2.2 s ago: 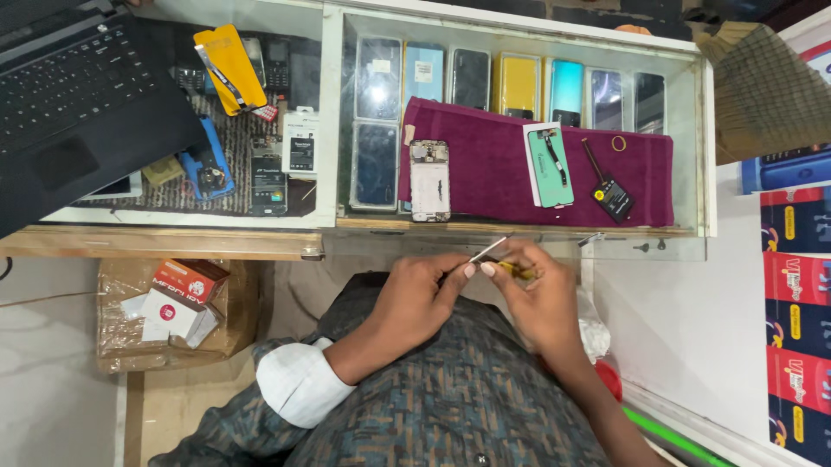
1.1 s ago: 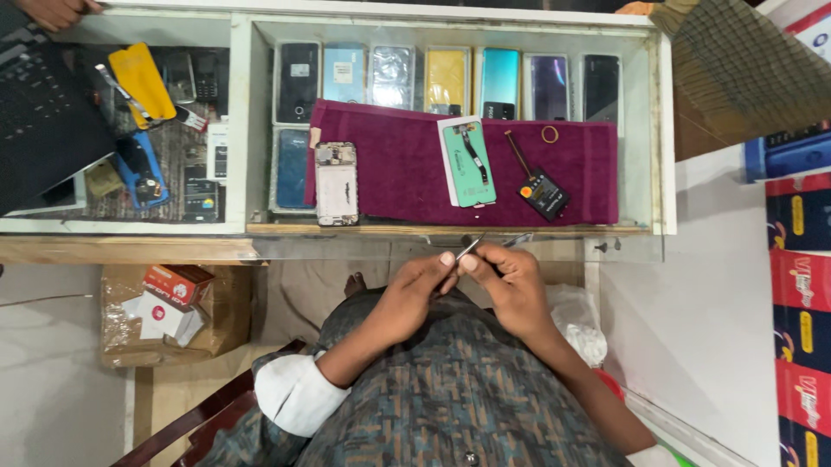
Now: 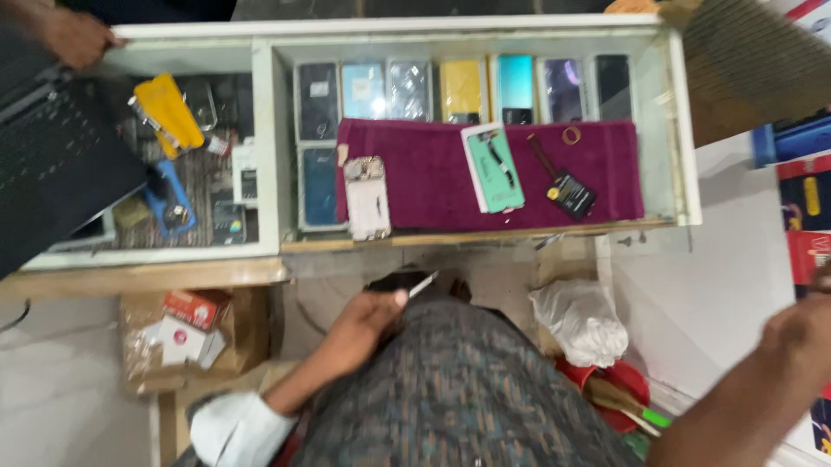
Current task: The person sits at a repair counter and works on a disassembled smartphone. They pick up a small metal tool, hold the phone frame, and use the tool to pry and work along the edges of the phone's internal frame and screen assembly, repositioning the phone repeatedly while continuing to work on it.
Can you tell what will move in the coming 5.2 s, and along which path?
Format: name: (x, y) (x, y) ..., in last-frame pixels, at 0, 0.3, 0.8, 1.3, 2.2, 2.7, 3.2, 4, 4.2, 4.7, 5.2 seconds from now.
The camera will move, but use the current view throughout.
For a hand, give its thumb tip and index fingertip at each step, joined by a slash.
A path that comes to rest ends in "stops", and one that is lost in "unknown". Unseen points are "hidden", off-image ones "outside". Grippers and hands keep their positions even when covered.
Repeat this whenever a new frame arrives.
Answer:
metal tweezers: (414, 291) (436, 258) (433, 263) (432, 261) (450, 255) (443, 241) (453, 242) (434, 245) (436, 246) (443, 236) (415, 230)
yellow-handled blade tool: hidden (584, 236) (456, 206) (446, 193) stops
left hand: (409, 290)/(394, 327) (421, 252)/(413, 301) (413, 268)/(432, 285) (426, 271)/(417, 266) (447, 265)/(446, 255) (437, 255)/(446, 252) (444, 257)/(451, 253) (425, 263)/(422, 250) (427, 264)/(421, 251) (436, 253)/(447, 257) (403, 249)/(424, 253)
right hand: (778, 243)/(756, 251) (593, 251)/(582, 255) (451, 212)/(452, 191) (459, 254)/(457, 233) (487, 229)/(487, 228) (475, 261)/(474, 261) (490, 230)/(477, 214) (461, 225)/(450, 221) (464, 226)/(453, 223) (469, 215)/(463, 220) (535, 214)/(518, 226)

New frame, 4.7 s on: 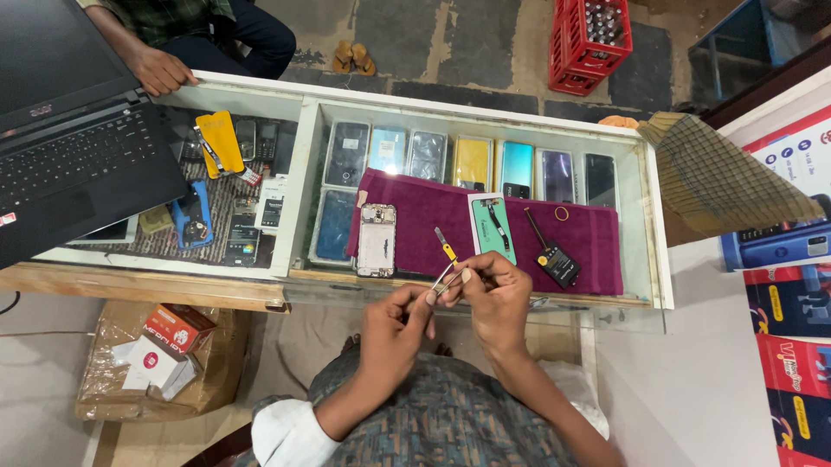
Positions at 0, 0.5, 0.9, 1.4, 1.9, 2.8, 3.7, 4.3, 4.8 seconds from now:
metal tweezers: (440, 283) (416, 273) (422, 296) (426, 300) (439, 296) (425, 288) (431, 298) (443, 276) (417, 269)
left hand: (432, 296)/(441, 302) (404, 287)/(422, 295) (421, 302)/(418, 283) (424, 307)/(419, 289) (430, 307)/(425, 296) (414, 296)/(414, 290) (417, 301)/(426, 318) (367, 260)/(362, 256) (377, 235)/(371, 199)
right hand: (465, 267)/(459, 271) (522, 277)/(507, 286) (502, 322)/(503, 313) (464, 283)/(456, 276) (471, 277)/(466, 278) (507, 266)/(504, 270) (492, 330)/(487, 319) (436, 259)/(426, 264) (398, 274)/(410, 271)

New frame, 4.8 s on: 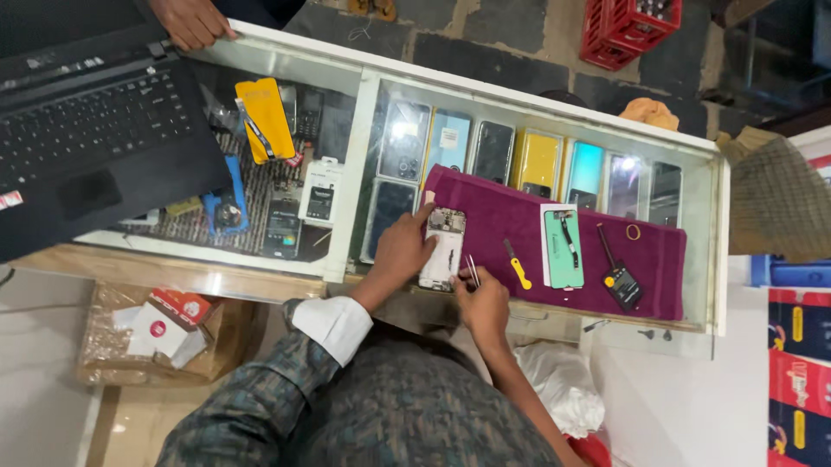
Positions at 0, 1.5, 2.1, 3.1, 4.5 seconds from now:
metal tweezers: (473, 272) hidden hidden (494, 263) (507, 256)
disassembled white phone frame: (443, 248) (462, 246) (467, 265) (451, 235) (451, 250)
left hand: (438, 236)/(434, 197) (425, 248)/(411, 211) (449, 289)/(451, 252) (453, 269)/(435, 232) (456, 300)/(447, 252)
right hand: (453, 277)/(464, 273) (492, 234)/(487, 229) (496, 212)/(489, 198) (461, 276)/(461, 257) (499, 260)/(506, 253)

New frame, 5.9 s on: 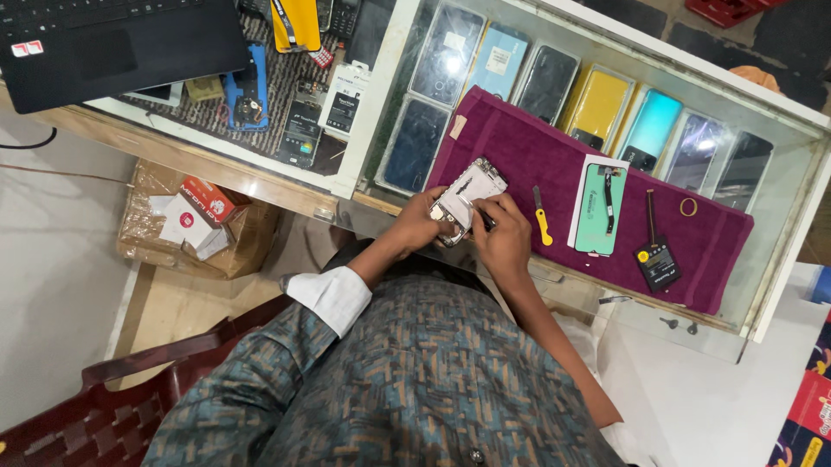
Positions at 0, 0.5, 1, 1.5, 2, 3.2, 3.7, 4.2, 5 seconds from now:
left hand: (458, 231)/(463, 196) (459, 232)/(465, 197) (459, 230)/(464, 195) (461, 232)/(466, 197) (461, 232)/(466, 199) (463, 232)/(467, 201) (463, 229)/(442, 194) (458, 232)/(438, 197) outside

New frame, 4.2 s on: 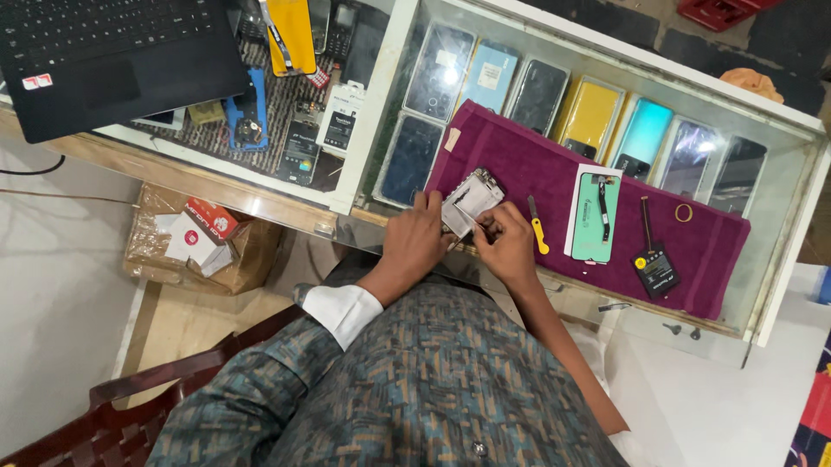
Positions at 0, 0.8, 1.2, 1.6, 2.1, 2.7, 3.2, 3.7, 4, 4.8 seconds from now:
left hand: (454, 240)/(434, 206) outside outside outside (483, 439)/(512, 422) (451, 212)/(450, 187) (450, 210)/(441, 170) (450, 209)/(440, 173) (450, 209)/(445, 179) (450, 209)/(446, 176)

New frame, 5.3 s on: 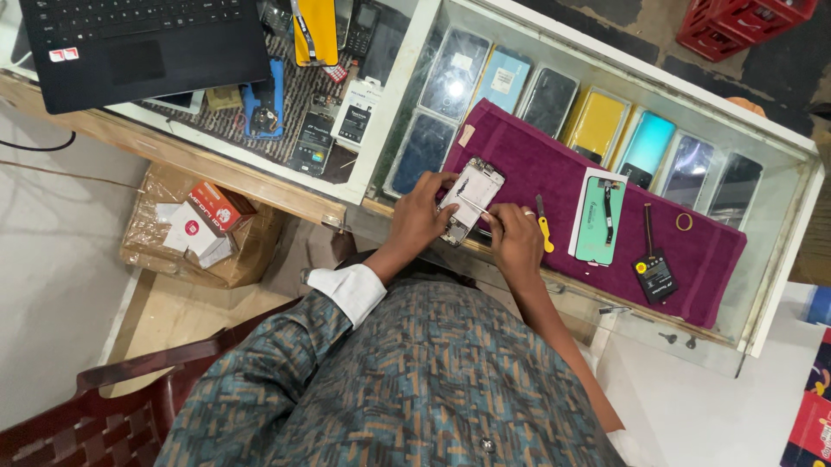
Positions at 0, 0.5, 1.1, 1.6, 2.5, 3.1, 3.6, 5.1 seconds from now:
metal tweezers: (482, 210) (482, 214) (483, 213) (483, 209) (479, 211) (483, 219) (499, 227) (498, 240)
disassembled white phone frame: (467, 200) (468, 201) (468, 200) (467, 201) (465, 200) (467, 208) (476, 220) (471, 237)
left hand: (458, 207)/(455, 175) (457, 207)/(455, 175) (457, 206)/(456, 175) (458, 205)/(456, 175) (458, 225)/(440, 188) (461, 220)/(468, 198) (469, 222)/(479, 213) (457, 205)/(465, 239)
right hand: (485, 213)/(493, 215) (481, 216)/(491, 214) (481, 214)/(494, 213) (487, 206)/(499, 208) (489, 208)/(492, 216) (497, 219)/(498, 221) (510, 235)/(516, 228) (512, 244)/(513, 237)

